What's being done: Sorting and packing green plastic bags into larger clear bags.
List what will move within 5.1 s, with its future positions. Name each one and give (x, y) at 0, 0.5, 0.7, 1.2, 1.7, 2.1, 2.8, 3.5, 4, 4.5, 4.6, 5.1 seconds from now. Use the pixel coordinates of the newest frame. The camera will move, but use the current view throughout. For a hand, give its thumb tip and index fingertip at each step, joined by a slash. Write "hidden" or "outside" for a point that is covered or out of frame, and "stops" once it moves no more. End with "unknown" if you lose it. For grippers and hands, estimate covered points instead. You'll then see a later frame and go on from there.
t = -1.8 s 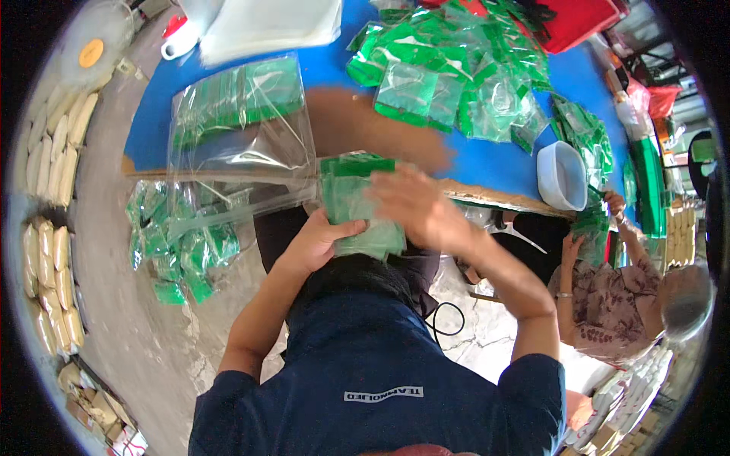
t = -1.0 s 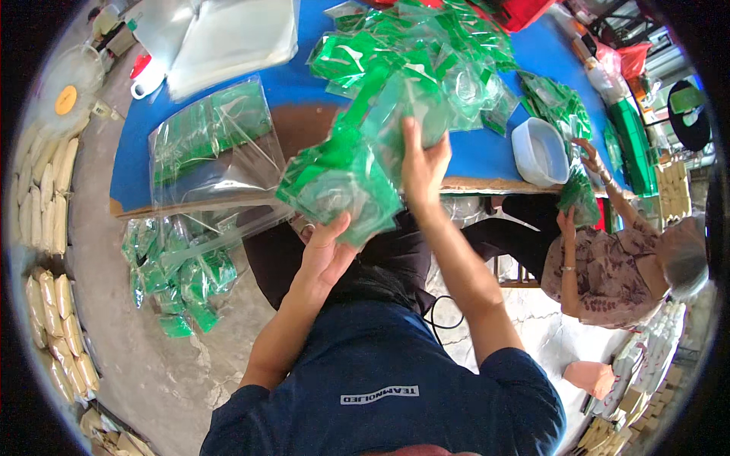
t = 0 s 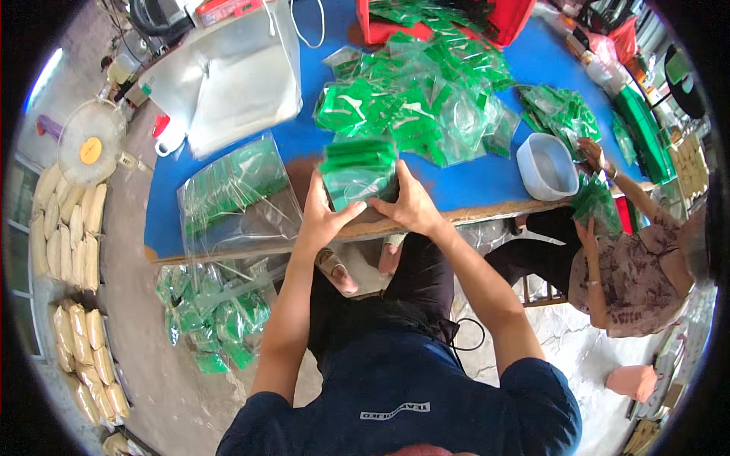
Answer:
stack of green plastic bags: (360, 173) (364, 203) (342, 218) (319, 266) (335, 249) (370, 280) (342, 233) (288, 192) (336, 205) (338, 232) (345, 230) (352, 238)
left hand: (365, 199)/(342, 159) (370, 228)/(358, 203) (359, 246)/(352, 222) (332, 278)/(330, 237) (346, 276)/(333, 251) (360, 285)/(354, 263) (338, 248)/(350, 236) (314, 208)/(304, 202) (351, 220)/(340, 207) (351, 257)/(343, 231) (351, 261)/(345, 232) (346, 270)/(351, 240)
right hand: (372, 197)/(390, 151) (378, 178)/(383, 179) (351, 119)/(361, 101) (385, 227)/(372, 200) (362, 185)/(358, 135) (376, 249)/(372, 242) (381, 222)/(372, 210) (350, 172)/(362, 164) (365, 189)/(363, 168) (359, 138)/(363, 124) (358, 131)/(369, 100) (400, 216)/(395, 191)

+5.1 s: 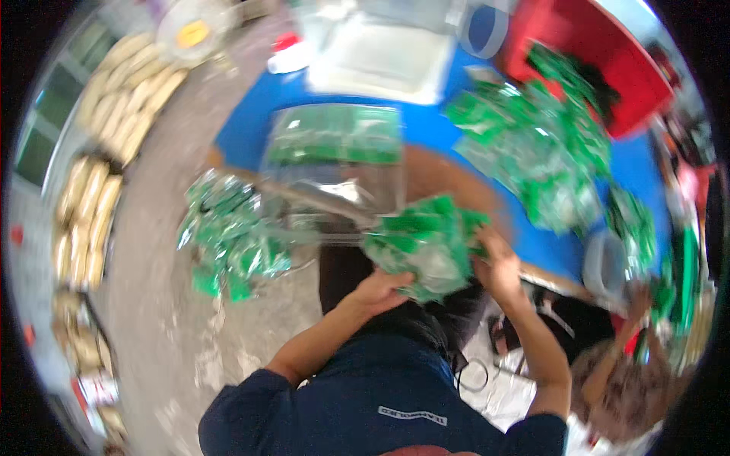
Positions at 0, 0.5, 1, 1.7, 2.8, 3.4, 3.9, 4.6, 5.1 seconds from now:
stack of green plastic bags: (424, 247) (422, 232) (427, 250) (411, 227) (469, 258) (474, 183) (472, 177) (454, 191) (455, 201)
left hand: (409, 274)/(420, 248) (412, 260)/(414, 236) (408, 277)/(416, 251) (402, 244)/(414, 232) (431, 275)/(447, 261) (447, 212)/(453, 183) (462, 223)/(456, 148) (452, 222)/(454, 190) (451, 219)/(449, 179)
right hand: (473, 249)/(481, 226) (464, 185)/(465, 159) (513, 221)/(511, 221) (430, 263)/(431, 243) (500, 293)/(494, 291) (488, 229)/(516, 181) (460, 220)/(496, 181) (472, 244)/(518, 207) (457, 246)/(490, 229)

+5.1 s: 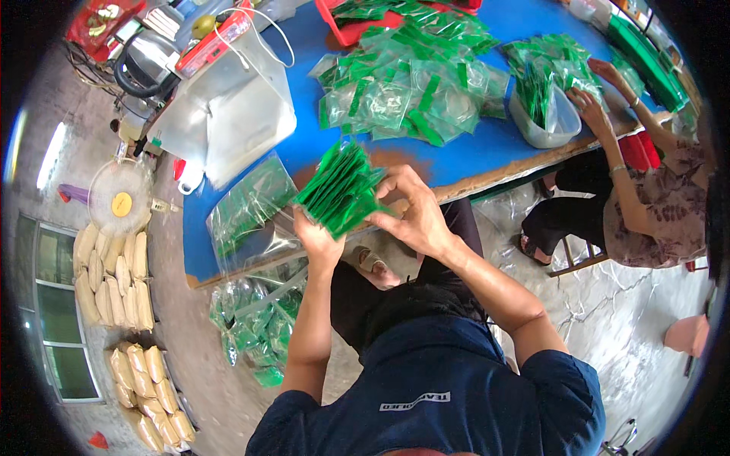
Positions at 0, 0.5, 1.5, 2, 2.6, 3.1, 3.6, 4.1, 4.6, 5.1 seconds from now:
stack of green plastic bags: (340, 189) (341, 193) (335, 198) (340, 195) (370, 212) (375, 231) (363, 233) (380, 238) (355, 244) (350, 236)
left hand: (355, 202)/(325, 177) (352, 205)/(327, 183) (352, 214)/(317, 190) (351, 219)/(318, 194) (369, 243)/(355, 215) (378, 261)/(369, 227) (363, 255)/(370, 242) (379, 262)/(380, 241) (358, 274)/(363, 248) (354, 259)/(359, 239)
right hand: (367, 220)/(383, 185) (375, 212)/(387, 173) (386, 220)/(384, 207) (394, 217)/(359, 203) (414, 225)/(415, 202) (362, 231)/(371, 175) (413, 183)/(425, 152) (422, 202)/(413, 183) (392, 193)/(383, 170) (393, 221)/(390, 192)

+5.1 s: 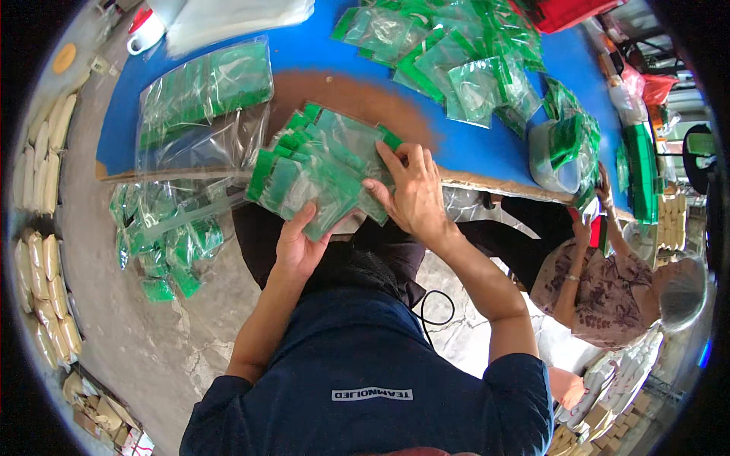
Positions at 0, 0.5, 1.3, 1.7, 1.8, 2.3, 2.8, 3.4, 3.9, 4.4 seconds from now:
stack of green plastic bags: (314, 173) (301, 175) (328, 178) (332, 169) (325, 177) (301, 185) (309, 176) (318, 179) (297, 173) (346, 126)
left hand: (309, 203)/(318, 179) (300, 197)/(312, 180) (316, 211)/(321, 188) (310, 207)/(315, 184) (303, 214)/(310, 189) (290, 229)/(295, 197) (294, 218)/(315, 187) (308, 217)/(316, 194) (293, 216)/(303, 188) (346, 183)/(341, 129)
right hand: (373, 178)/(385, 145) (381, 163)/(366, 137) (431, 127)/(435, 109) (407, 125)/(408, 104) (412, 97)/(432, 73) (360, 160)/(362, 112) (386, 175)/(383, 168) (376, 75)/(385, 56) (351, 145)/(358, 115) (370, 167)/(398, 75)

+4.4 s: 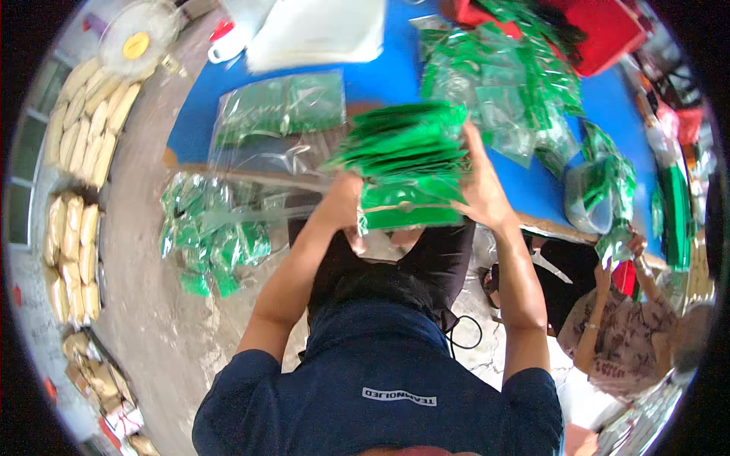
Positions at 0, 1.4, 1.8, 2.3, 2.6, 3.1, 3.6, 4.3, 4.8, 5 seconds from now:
stack of green plastic bags: (404, 157) (430, 134) (427, 139) (416, 143) (411, 145) (381, 172) (389, 223) (435, 147) (450, 143) (455, 140)
large clear bag with green bags inside: (277, 131) (277, 131) (277, 131) (277, 131) (277, 131) (277, 131) (277, 131) (283, 146) (280, 145) (290, 143)
left hand: (399, 208)/(398, 160) (388, 122)/(386, 108) (387, 100)/(396, 92) (390, 179)/(396, 119) (410, 176)/(419, 145) (366, 185)/(384, 152) (365, 218)/(368, 159) (283, 207)/(271, 162) (254, 197)/(252, 189) (267, 186)/(263, 182)
right hand: (422, 193)/(448, 117) (419, 177)/(441, 123) (416, 181)/(441, 123) (415, 178)/(442, 125) (412, 189)/(447, 130) (447, 161)/(386, 188) (401, 241)/(412, 184) (430, 176)/(485, 142) (444, 165)/(493, 135) (455, 157)/(495, 131)

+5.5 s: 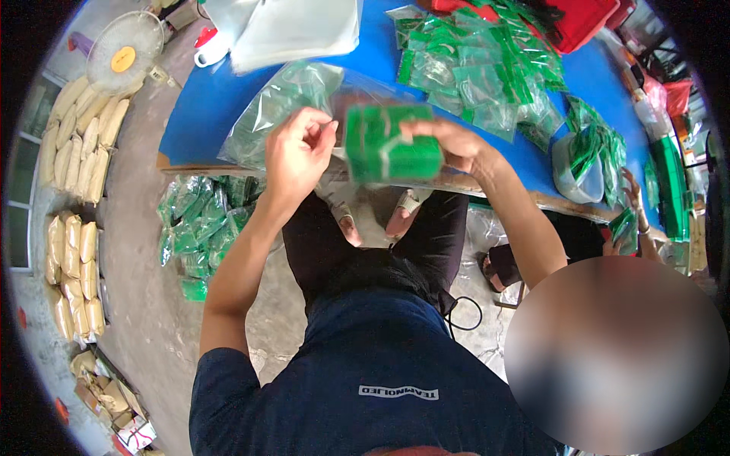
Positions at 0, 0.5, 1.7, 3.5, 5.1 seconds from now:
stack of green plastic bags: (391, 144) (324, 112) (328, 104) hidden hidden
large clear bag with green bags inside: (291, 114) (316, 129) (343, 128) (275, 112) (275, 112)
stack of green plastic bags: (585, 152) (585, 152) (585, 152) (417, 107) (419, 128)
left hand: (333, 123)/(328, 125) (394, 120)/(381, 109) (304, 147)/(297, 90) (392, 136)/(392, 99) (400, 152)/(397, 112)
right hand: (403, 128)/(391, 132) (339, 118)/(328, 92) (330, 159)/(356, 102) (394, 155)/(430, 89) (464, 138)/(427, 143)

